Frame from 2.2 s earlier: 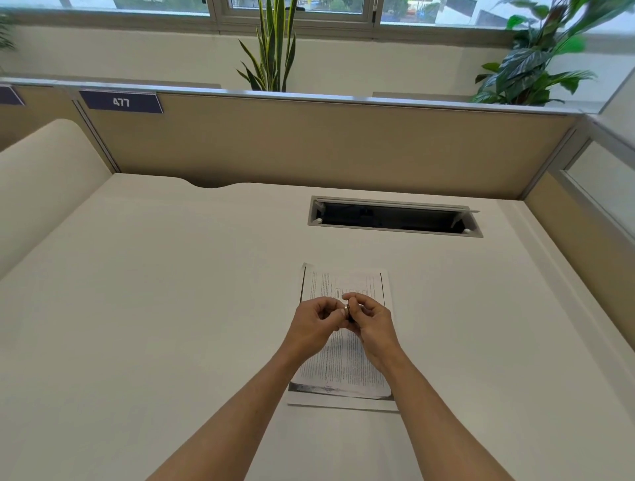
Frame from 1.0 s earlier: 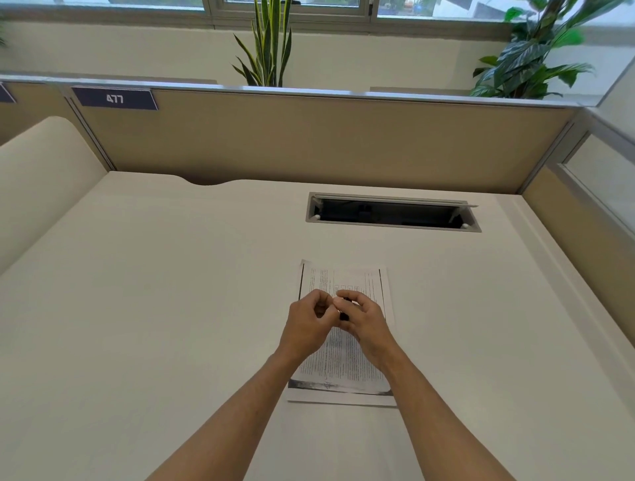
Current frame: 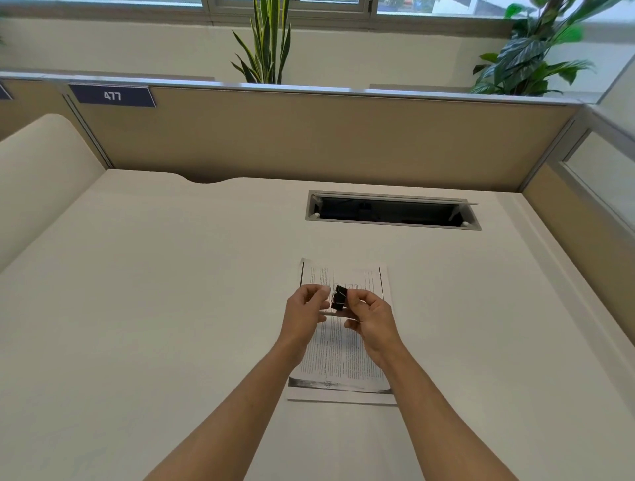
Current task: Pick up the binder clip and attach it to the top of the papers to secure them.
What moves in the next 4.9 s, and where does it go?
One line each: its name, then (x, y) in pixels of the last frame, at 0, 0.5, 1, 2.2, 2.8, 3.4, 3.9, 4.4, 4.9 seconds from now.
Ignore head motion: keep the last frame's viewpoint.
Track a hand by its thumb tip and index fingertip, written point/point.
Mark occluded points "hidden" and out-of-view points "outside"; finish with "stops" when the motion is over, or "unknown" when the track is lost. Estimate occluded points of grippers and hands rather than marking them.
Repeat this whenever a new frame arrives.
black binder clip: (339, 298) (337, 297) (342, 300) (361, 307) (360, 308) (370, 302) (387, 257) (390, 265) (385, 267)
stack of printed papers: (342, 329) (342, 329) (342, 329) (342, 329) (344, 324) (346, 317) (352, 271) (354, 264) (354, 264)
left hand: (326, 288)/(329, 291) (333, 297)/(335, 294) (341, 300)/(340, 293) (320, 301)/(302, 300) (322, 299)/(305, 297) (321, 294)/(317, 283) (321, 254)/(318, 241) (312, 228)/(307, 226) (297, 218)/(307, 223)
right hand: (348, 291)/(340, 294) (343, 299)/(344, 294) (349, 304)/(350, 301) (365, 314)/(376, 306) (366, 315)/(375, 305) (378, 306)/(378, 302) (400, 262)/(394, 254) (402, 271)/(398, 256) (397, 271)/(397, 257)

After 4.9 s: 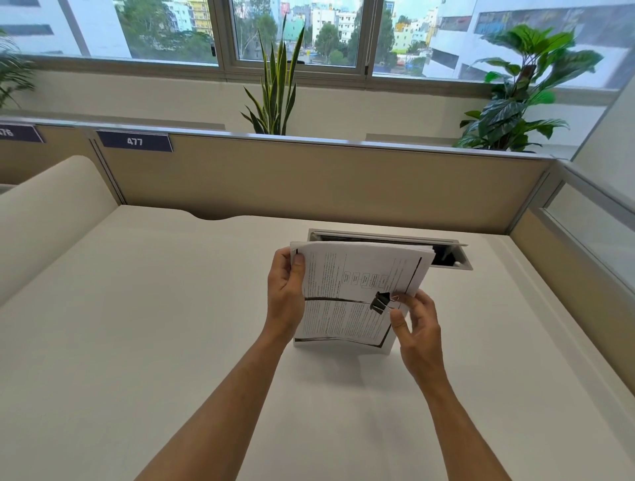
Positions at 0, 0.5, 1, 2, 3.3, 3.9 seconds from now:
black binder clip: (380, 303) (353, 241) (305, 225) (307, 232) (304, 239) (305, 239)
stack of printed papers: (351, 299) (346, 298) (345, 298) (343, 296) stops
right hand: (391, 306)/(391, 294) (359, 251)/(370, 226) (302, 207)/(317, 203) (299, 224)/(318, 219) (296, 229)/(304, 216) (303, 228)/(304, 215)

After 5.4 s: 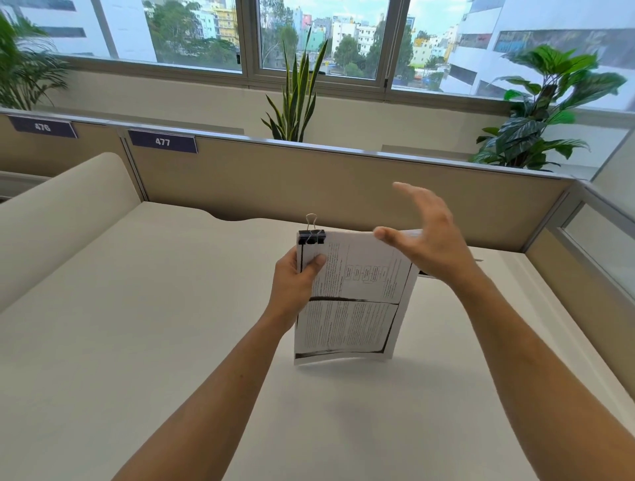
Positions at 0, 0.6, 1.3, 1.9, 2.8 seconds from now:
black binder clip: (312, 236) (306, 248) (294, 277) (278, 254) (270, 216)
stack of printed papers: (353, 300) (353, 328) (320, 343) (296, 312) (282, 253)
left hand: (321, 254)/(325, 251) (318, 268)/(315, 265) (290, 343)/(280, 319) (269, 312)/(260, 285) (252, 262)/(254, 255)
right hand: (374, 230)/(394, 183) (384, 340)/(380, 327) (346, 351)/(351, 339) (324, 317)/(326, 305) (301, 257)/(311, 248)

